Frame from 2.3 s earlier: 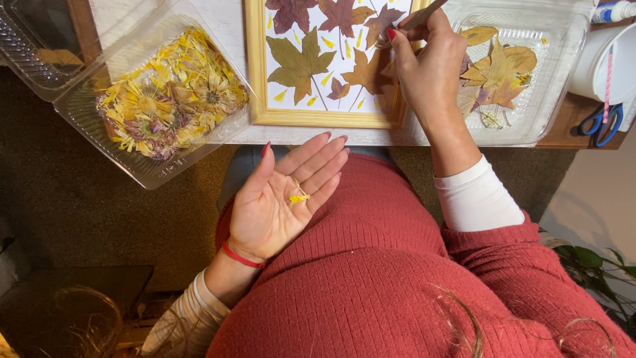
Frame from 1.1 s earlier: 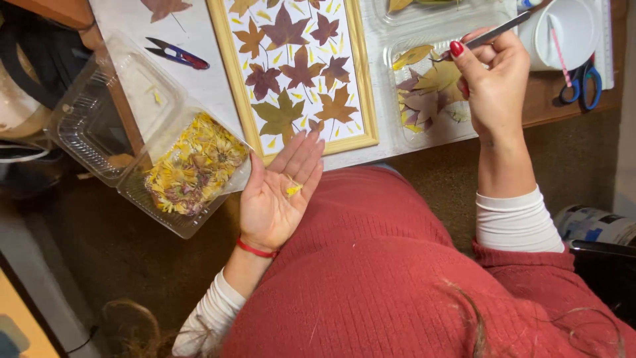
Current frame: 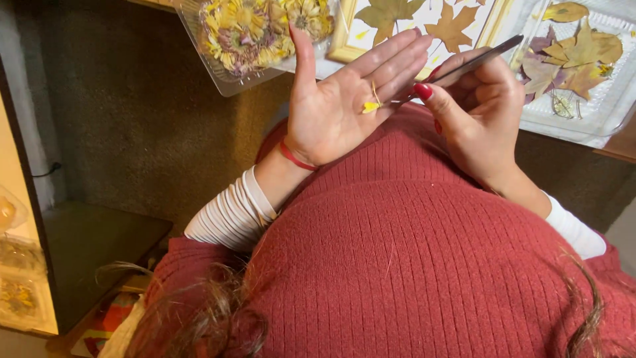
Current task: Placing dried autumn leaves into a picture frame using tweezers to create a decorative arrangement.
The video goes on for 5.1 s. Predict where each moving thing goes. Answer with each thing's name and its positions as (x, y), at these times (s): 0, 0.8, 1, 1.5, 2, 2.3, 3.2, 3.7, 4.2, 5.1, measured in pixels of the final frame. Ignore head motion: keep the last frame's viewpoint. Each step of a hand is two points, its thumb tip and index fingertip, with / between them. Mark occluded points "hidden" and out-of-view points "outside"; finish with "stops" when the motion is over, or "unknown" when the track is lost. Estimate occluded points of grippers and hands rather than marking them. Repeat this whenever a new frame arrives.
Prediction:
metal tweezers: (459, 70) (410, 65) (408, 63) (413, 54) (472, 25) (471, 29) (463, 34) (465, 32) (483, 37) (467, 43)
small bunch of yellow petals: (371, 105) (375, 117) (377, 117) (379, 108) (395, 64) (397, 62) (398, 72) (398, 68) (391, 60) (392, 56)
left hand: (291, 27)/(415, 34) (316, 34)/(418, 75) (317, 35)/(411, 77) (315, 28)/(412, 59) (369, 64)/(398, 43) (381, 65)/(396, 45) (383, 72)/(397, 49) (378, 68)/(396, 46) (378, 67)/(390, 41) (383, 71)/(390, 39)
right hand: (424, 90)/(441, 82) (397, 89)/(403, 71) (395, 88)/(400, 70) (398, 78)/(404, 64) (434, 47)/(446, 34) (436, 45)/(450, 36) (432, 48)/(448, 41) (434, 47)/(449, 42) (443, 50)/(460, 47) (433, 56)/(447, 51)

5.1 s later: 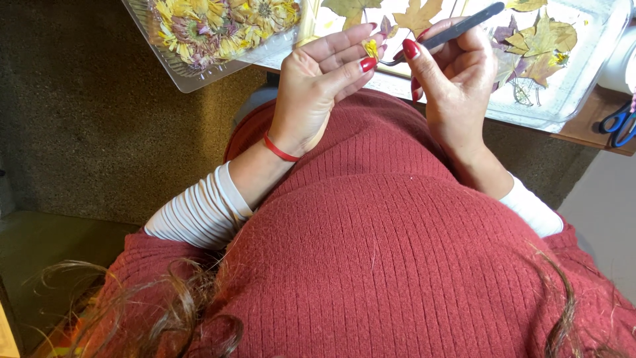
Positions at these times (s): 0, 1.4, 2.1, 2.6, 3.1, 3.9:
metal tweezers: (444, 36) (447, 3) (414, 7) (411, 11) (418, 7) outside
small bunch of yellow petals: (371, 48) (358, 48) (351, 49) (350, 47) (354, 45) (355, 42)
left hand: (362, 63)/(368, 29) (351, 61)/(357, 27) (346, 62)/(350, 31) (345, 60)/(351, 29) (350, 56)/(355, 25) (351, 54)/(356, 23)
right hand: (411, 48)/(425, 44) (439, 12)/(449, 11) (418, 23)/(417, 18) (416, 26)/(417, 19) (419, 25)/(425, 18) (422, 20)/(426, 10)

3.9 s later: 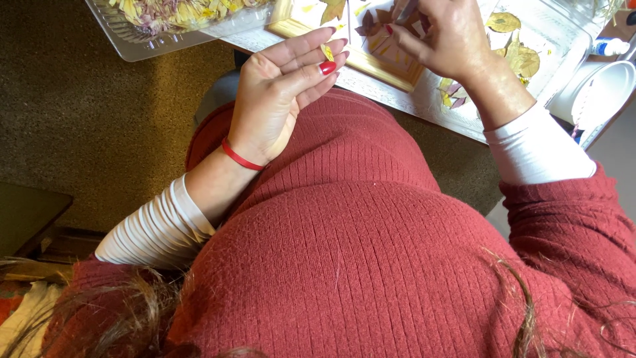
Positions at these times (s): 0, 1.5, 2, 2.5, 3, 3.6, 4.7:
metal tweezers: (403, 12) (407, 71) (406, 68) (416, 66) (428, 85) (420, 90) (416, 82)
small bunch of yellow petals: (327, 52) (355, 60) (355, 60) (352, 63) (357, 61) (354, 73) (353, 77)
left hand: (322, 65)/(330, 31) (340, 52)/(355, 49) (339, 52)/(355, 49) (335, 54)/(352, 51) (340, 44)/(356, 49) (347, 71)/(357, 57) (343, 74)/(355, 57)
right hand: (399, 32)/(404, 23) (400, 56)/(402, 66) (399, 54)/(400, 63) (409, 52)/(410, 62) (424, 75)/(418, 82) (402, 89)/(408, 84) (392, 82)/(400, 80)

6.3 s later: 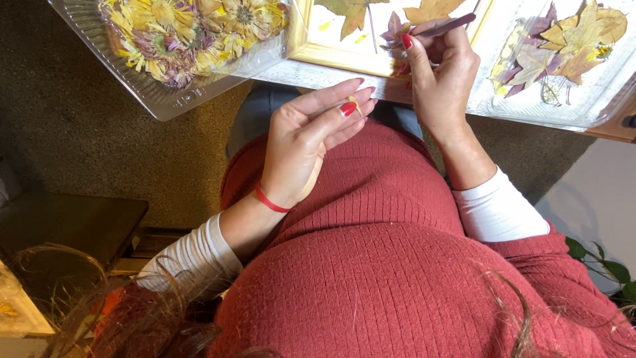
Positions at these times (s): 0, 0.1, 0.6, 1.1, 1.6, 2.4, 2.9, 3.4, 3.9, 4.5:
metal tweezers: (430, 32) (431, 32) (431, 32) (433, 32) (480, 32) (487, 77) (495, 72) (470, 45) (445, 39) outside
small bunch of yellow petals: (354, 103) (354, 104) (353, 102) (352, 102) (356, 99) (375, 102) (382, 98) (389, 98) (385, 97) outside
left hand: (343, 106)/(358, 84) (343, 105)/(358, 83) (341, 104)/(356, 82) (340, 105)/(355, 83) (337, 103)/(355, 79) (347, 88)/(375, 82) (333, 60)/(382, 75) (332, 53)/(390, 72) (327, 57)/(385, 72) (314, 45)/(380, 64)
right hand: (410, 37)/(417, 33) (410, 37)/(418, 32) (411, 38)/(419, 32) (410, 36)/(419, 33) (459, 37)/(465, 28) (462, 88)/(468, 76) (469, 82)/(473, 72) (445, 69)/(469, 30) (420, 65)/(436, 30) outside

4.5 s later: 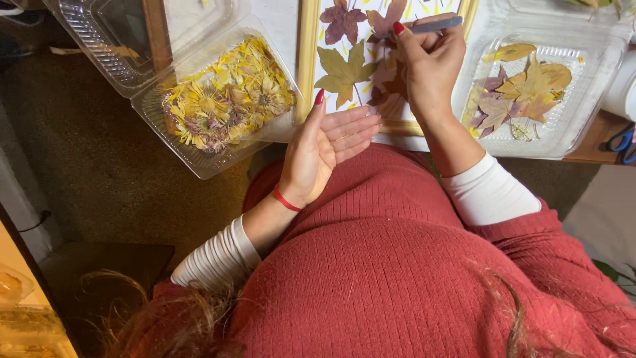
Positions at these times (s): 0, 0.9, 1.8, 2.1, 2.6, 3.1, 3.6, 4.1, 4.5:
metal tweezers: (423, 28) (416, 27) (416, 28) (431, 29) (540, 47) (542, 88) (463, 112) (463, 133) (389, 185)
right hand: (401, 30)/(417, 30) (397, 25)/(415, 27) (397, 27)/(417, 27) (411, 28)/(432, 28) (535, 42)/(532, 45) (523, 90)/(536, 80) (442, 127)/(451, 109) (435, 137)/(450, 123) (384, 177)/(383, 171)

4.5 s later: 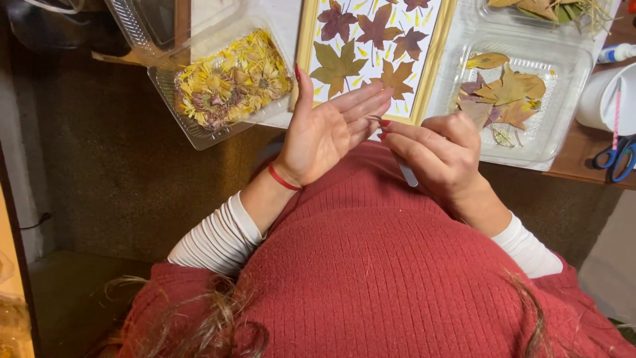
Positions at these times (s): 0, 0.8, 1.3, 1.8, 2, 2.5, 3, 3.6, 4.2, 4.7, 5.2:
metal tweezers: (396, 151) (436, 89) (411, 64) (325, 43) (312, 29) (302, 37) (311, 38) (284, 42) (311, 31) (311, 53) (340, 55)
yellow dried petal piece: hidden hidden hidden hidden hidden hidden hidden hidden (289, 69) (281, 90) (298, 81)
left hand: (295, 74)/(381, 83) (301, 73)/(384, 89) (286, 103)/(319, 90) (230, 128)/(226, 113) (232, 123)/(226, 107) (246, 122)/(246, 108) (244, 122)/(246, 107) (243, 121)/(250, 108) (240, 116)/(248, 103) (264, 92)/(269, 76) (286, 87)/(292, 70)
right hand: (391, 145)/(391, 137) (410, 98)/(421, 91) (388, 75)/(397, 66) (312, 58)/(318, 49) (305, 49)/(309, 32) (294, 54)/(297, 38) (302, 54)/(308, 39) (284, 58)/(282, 43) (304, 49)/(308, 34) (298, 70)/(306, 60) (322, 69)/(330, 59)

